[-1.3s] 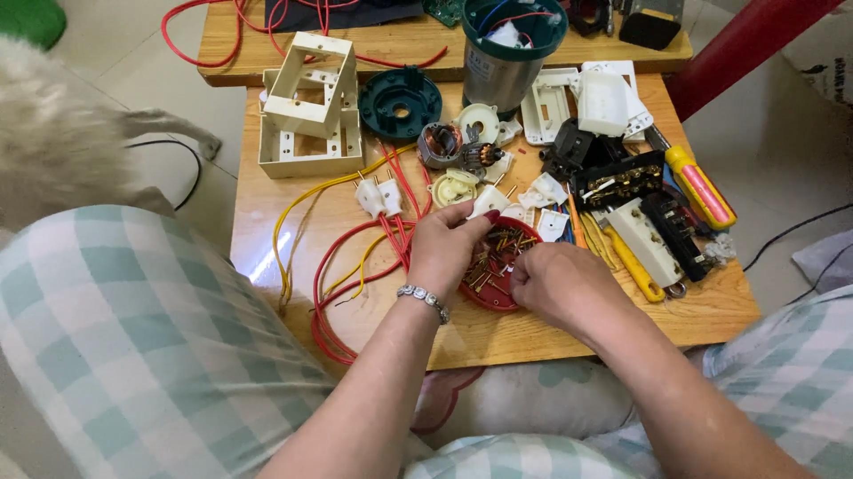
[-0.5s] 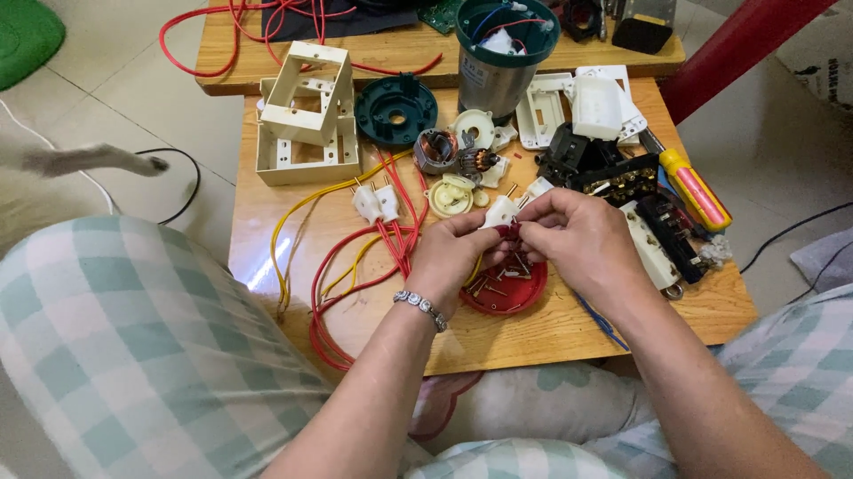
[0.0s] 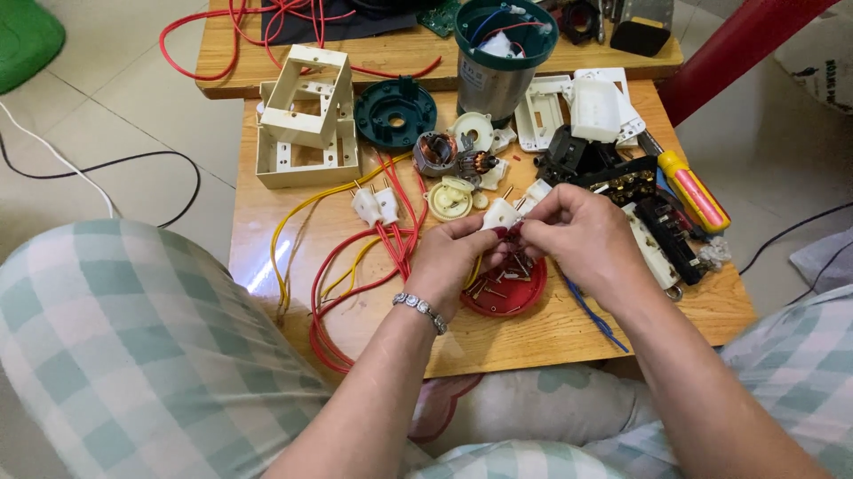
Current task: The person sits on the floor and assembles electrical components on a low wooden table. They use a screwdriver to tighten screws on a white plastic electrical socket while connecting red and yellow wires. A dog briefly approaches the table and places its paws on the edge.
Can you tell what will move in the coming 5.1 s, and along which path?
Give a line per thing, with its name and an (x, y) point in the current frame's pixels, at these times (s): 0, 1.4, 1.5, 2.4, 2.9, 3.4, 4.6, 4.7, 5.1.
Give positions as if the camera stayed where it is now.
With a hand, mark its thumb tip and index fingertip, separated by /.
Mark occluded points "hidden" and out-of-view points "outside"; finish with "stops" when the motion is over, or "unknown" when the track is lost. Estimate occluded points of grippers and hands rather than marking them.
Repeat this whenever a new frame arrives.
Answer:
white two-pin plug with yellow wire: (500, 216) (504, 219) (503, 219) (502, 220) (503, 220) (472, 204) (473, 208) (471, 207) (470, 199)
left hand: (494, 240)/(483, 222) (501, 244)/(490, 224) (502, 246)/(489, 226) (503, 246)/(495, 227) (501, 243)/(485, 230) (470, 227)/(454, 211) (468, 233)/(454, 216) (468, 231)/(453, 215) (468, 222)/(451, 209)
right hand: (525, 235)/(528, 225) (520, 229)/(523, 237) (522, 228)/(526, 236) (515, 227)/(524, 227) (521, 231)/(526, 222) (538, 243)/(543, 238) (571, 256)/(570, 253) (568, 256)/(567, 253) (604, 263)/(604, 263)

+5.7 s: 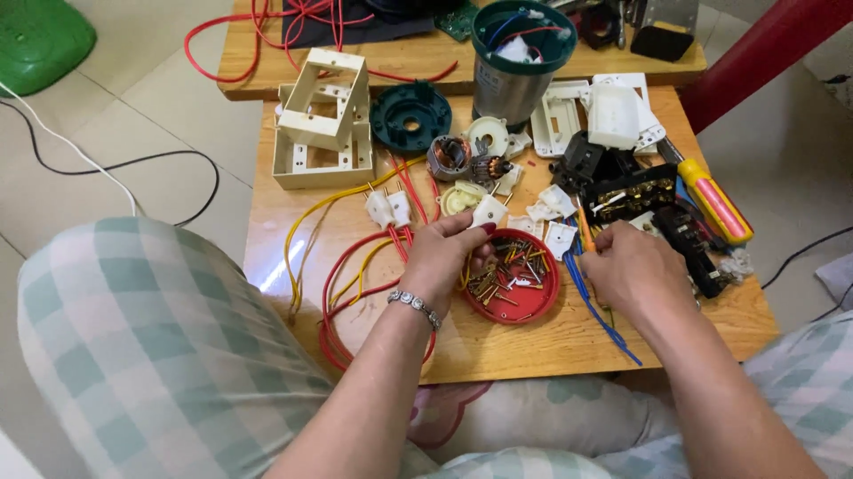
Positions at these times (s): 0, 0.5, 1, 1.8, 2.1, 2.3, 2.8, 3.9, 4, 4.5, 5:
thin orange screwdriver: (586, 236) (544, 243) (547, 244) (550, 248) (536, 243) (528, 243) (530, 242) (538, 251) stops
left hand: (484, 235)/(468, 218) (485, 234)/(468, 219) (487, 237)/(471, 218) (481, 238)/(480, 210) stops
right hand: (589, 263)/(600, 255) (547, 265)/(549, 253) (550, 264)/(553, 257) (539, 266)/(551, 249) (551, 261)/(548, 255) (545, 265)/(536, 256) (548, 266)/(539, 256) (543, 278)/(546, 261) (549, 271)/(544, 266) (546, 278)/(547, 256) (550, 274)/(547, 257)

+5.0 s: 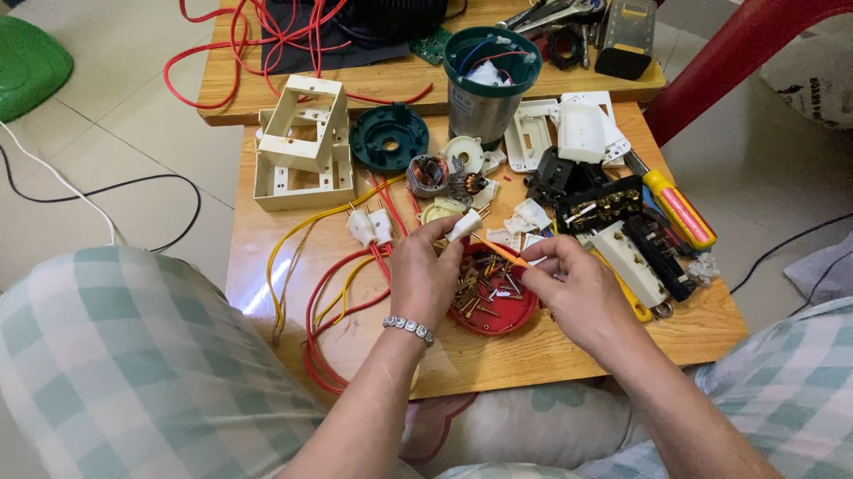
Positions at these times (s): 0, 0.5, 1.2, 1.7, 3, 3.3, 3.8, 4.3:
right hand: (529, 280)/(527, 263) (522, 286)/(521, 265) (531, 281)/(519, 267) (520, 286)/(510, 270) (514, 280)/(505, 259) (516, 287)/(504, 263) (517, 273)/(496, 263) (519, 272)/(498, 268)

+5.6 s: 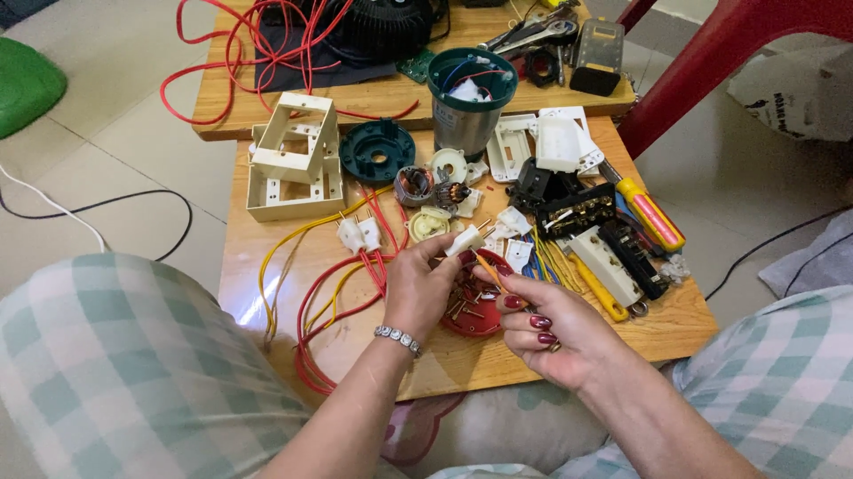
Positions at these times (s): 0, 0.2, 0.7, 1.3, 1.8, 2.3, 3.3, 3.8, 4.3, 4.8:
white two-pin plug with yellow wire: (465, 241) (460, 241) (362, 205) (349, 192) (336, 196) hidden hidden (328, 244) stops
thin orange screwdriver: (493, 274) (486, 269) (536, 231) (538, 237) (537, 239) (538, 237) (527, 231) stops
red two-core wire: (341, 315) (341, 315) (341, 315) (341, 315) (341, 315) (341, 315) (341, 315) (341, 315) (383, 239) (379, 229)
left hand: (459, 265)/(458, 236) (457, 266)/(451, 243) (377, 224)/(358, 221) (344, 211)/(334, 204) (328, 208)/(313, 198) (354, 227)/(353, 194) (379, 217)/(370, 189) (417, 248)/(404, 215) (394, 249)/(371, 206) (395, 226)/(394, 220)
right hand: (501, 276)/(496, 280) (492, 276)/(495, 282) (527, 252)/(528, 225) (538, 254)/(538, 223) (536, 255)/(536, 227) (531, 257)/(537, 227) (536, 253)/(535, 240) stops

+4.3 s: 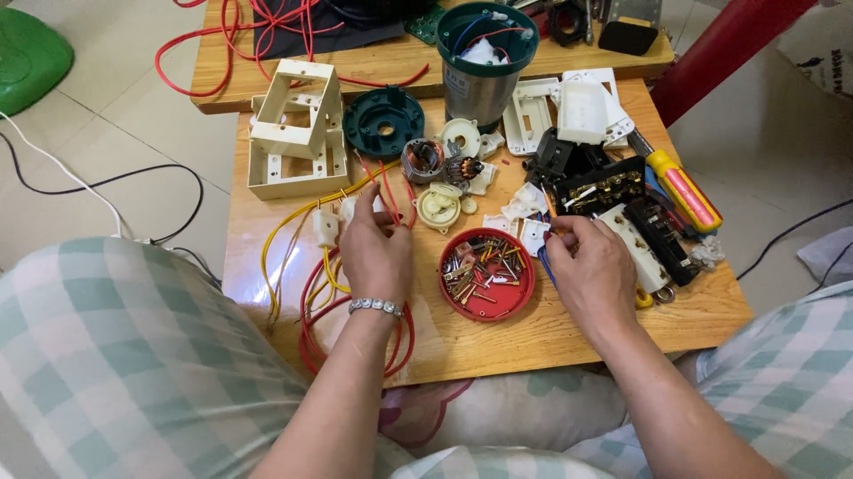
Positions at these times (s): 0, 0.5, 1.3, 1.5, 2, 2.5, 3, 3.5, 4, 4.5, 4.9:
thin orange screwdriver: (552, 213) (549, 212) (550, 215) (550, 218) (545, 206) (549, 213) (547, 207) (544, 211) (550, 212) (557, 241) (545, 213)
red two-core wire: (386, 224) (383, 214) (441, 250) (450, 256) (455, 261) (447, 249) stops
left hand: (400, 234)/(377, 187) (402, 209)/(401, 202) (473, 248)/(480, 232) (476, 258)/(485, 244) (484, 266)/(494, 253) (472, 254)/(484, 239) (470, 255)/(482, 240) (466, 253)/(476, 239) (467, 245)/(476, 231) (470, 250)/(481, 237) (471, 251)/(481, 237)
right hand: (551, 243)/(554, 229) (551, 243)/(552, 228) (548, 249)/(554, 228) (548, 245)/(557, 226) (528, 230)/(531, 224) (541, 229)/(534, 239) (562, 226)/(547, 250) (533, 241)/(518, 227) (540, 232)/(537, 259) (571, 203)/(555, 246) (543, 232)/(539, 257)

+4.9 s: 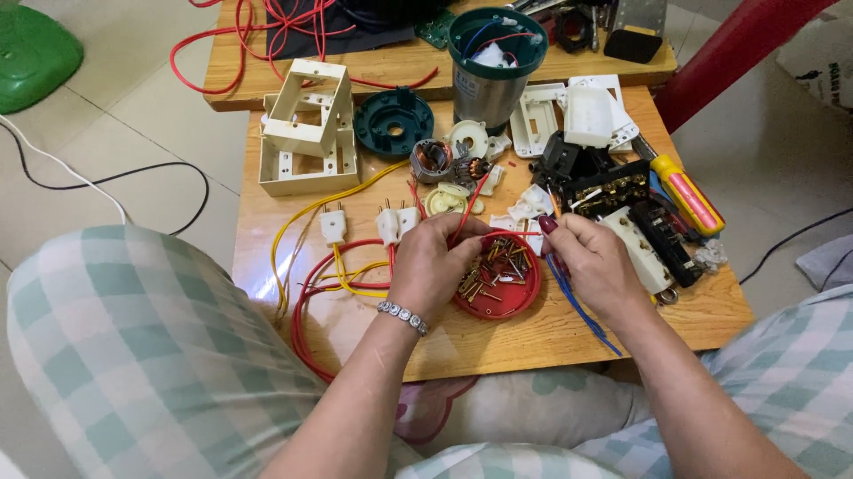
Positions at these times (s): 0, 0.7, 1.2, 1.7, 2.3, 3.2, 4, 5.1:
thin orange screwdriver: (556, 209) (553, 199) (553, 207) (554, 214) (555, 202) (562, 234) stops
red two-core wire: (456, 241) (486, 245) (490, 248) (492, 247) (492, 244) (461, 218) (459, 228) (468, 222)
left hand: (479, 248)/(489, 234) (496, 244)/(507, 243) (500, 253)/(512, 243) (499, 249)/(508, 241) (500, 251)/(506, 242) (460, 218)/(459, 199) (448, 224)/(457, 210) (465, 229)/(463, 206)
right hand: (550, 231)/(545, 255) (532, 235)/(522, 214) (551, 235)/(557, 267) (546, 240)/(557, 268) (559, 235)/(553, 258) (508, 273)/(498, 261) (494, 277)/(488, 268) (568, 269)/(581, 248)

